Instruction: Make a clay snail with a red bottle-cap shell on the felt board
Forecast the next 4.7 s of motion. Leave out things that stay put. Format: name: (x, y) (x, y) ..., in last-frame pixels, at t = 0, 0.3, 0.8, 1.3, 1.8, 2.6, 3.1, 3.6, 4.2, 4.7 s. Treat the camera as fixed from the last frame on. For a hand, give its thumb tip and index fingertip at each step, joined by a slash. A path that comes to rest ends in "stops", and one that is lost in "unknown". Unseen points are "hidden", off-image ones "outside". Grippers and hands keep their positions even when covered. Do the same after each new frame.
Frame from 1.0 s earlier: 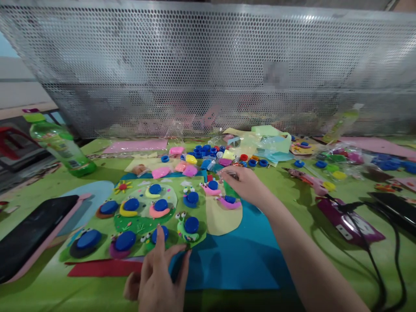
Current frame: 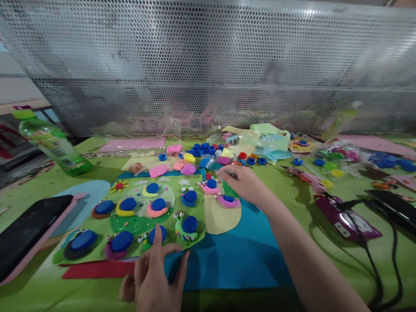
bag of green clay: hidden hidden hidden hidden (230, 192) (220, 189) (214, 187) (217, 188) (223, 187) (221, 181)
left hand: (179, 248)/(159, 225) (180, 248)/(163, 224) (185, 247)/(178, 220) (188, 249)/(169, 220) (182, 252)/(175, 232) (195, 172)/(190, 175) (188, 179)/(189, 182) (193, 191)/(198, 186) (202, 188)/(201, 181) (193, 181)/(197, 179)

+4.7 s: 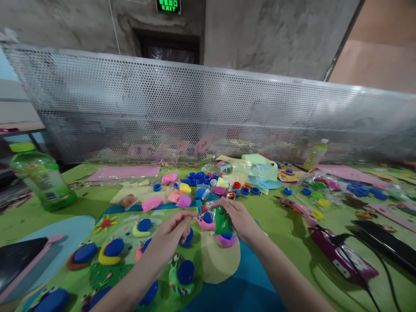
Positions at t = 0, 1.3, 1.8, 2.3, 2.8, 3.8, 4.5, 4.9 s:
bag of green clay: (222, 219) hidden (249, 205) stops
left hand: (193, 218)/(197, 215) (193, 218)/(195, 207) (197, 219)/(192, 206) (201, 223)/(193, 205) (199, 221)/(188, 201) (200, 219)/(195, 206) (198, 220)/(198, 215) (199, 220)/(199, 212)
right hand: (218, 199)/(213, 209) (221, 205)/(217, 204) (204, 227)/(197, 221) (209, 227)/(200, 226) (207, 228)/(199, 226) (209, 221)/(203, 219) (206, 221)/(209, 224) (210, 215)/(207, 220)

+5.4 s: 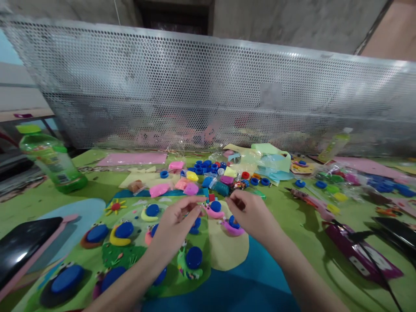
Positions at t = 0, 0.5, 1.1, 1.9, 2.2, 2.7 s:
left hand: (204, 205)/(206, 199) (213, 208)/(214, 195) (222, 216)/(235, 198) (225, 216)/(237, 199) (223, 219)/(235, 208) (221, 232)/(232, 215)
right hand: (228, 201)/(234, 213) (234, 202)/(234, 205) (248, 205)/(246, 209) (250, 205)/(250, 211) stops

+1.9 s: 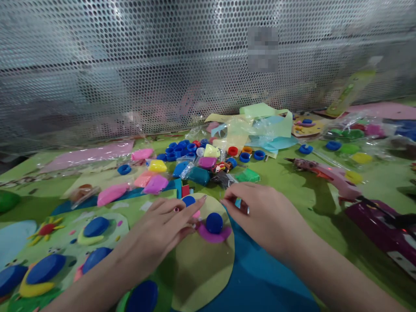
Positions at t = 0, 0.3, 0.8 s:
left hand: (193, 224)/(207, 197) (183, 235)/(203, 212) (188, 247)/(204, 220)

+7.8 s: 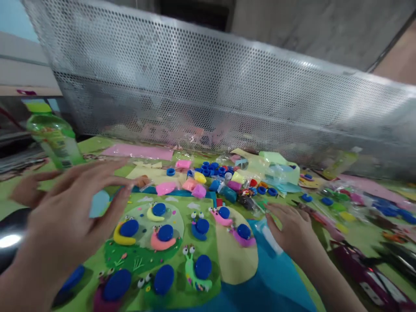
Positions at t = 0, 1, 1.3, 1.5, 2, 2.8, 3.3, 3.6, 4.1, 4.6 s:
bag of bright pink clay: (166, 187) (166, 187) (166, 187) (166, 187) (166, 187) (167, 187) (193, 199) (213, 230) (213, 261) (215, 264)
bag of white clay: (271, 237) (306, 242) (332, 260) (299, 259) stops
right hand: (268, 215)/(262, 207) (275, 198)/(266, 209) (272, 197)/(269, 205) (271, 202)/(267, 203) (274, 204)/(270, 213) (259, 208)/(251, 194) (256, 211)/(255, 190) (236, 221)/(234, 239) (235, 239)/(237, 265) (233, 251)/(234, 247)

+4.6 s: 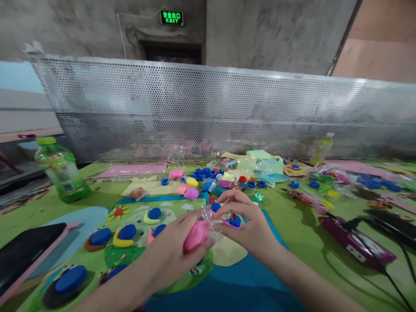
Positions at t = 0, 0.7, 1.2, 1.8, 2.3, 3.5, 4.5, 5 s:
bag of bright pink clay: (197, 235) (197, 236) (194, 229) (196, 243) (196, 257) (158, 191) stops
tiny piece of pink clay: hidden hidden hidden hidden hidden (202, 220) (199, 216) (203, 231)
left hand: (210, 236)/(211, 213) (209, 237)/(208, 221) (205, 232)/(198, 218) (201, 220)/(201, 239) (209, 229)/(199, 244) (198, 222)/(203, 220) (198, 219)/(207, 205) (203, 228)/(206, 202)
right hand: (213, 224)/(213, 221) (222, 215)/(218, 218) (210, 227)/(222, 211) (213, 231)/(212, 209) (209, 239)/(204, 207) (215, 208)/(206, 223) (203, 233)/(200, 230) (203, 237)/(203, 229)

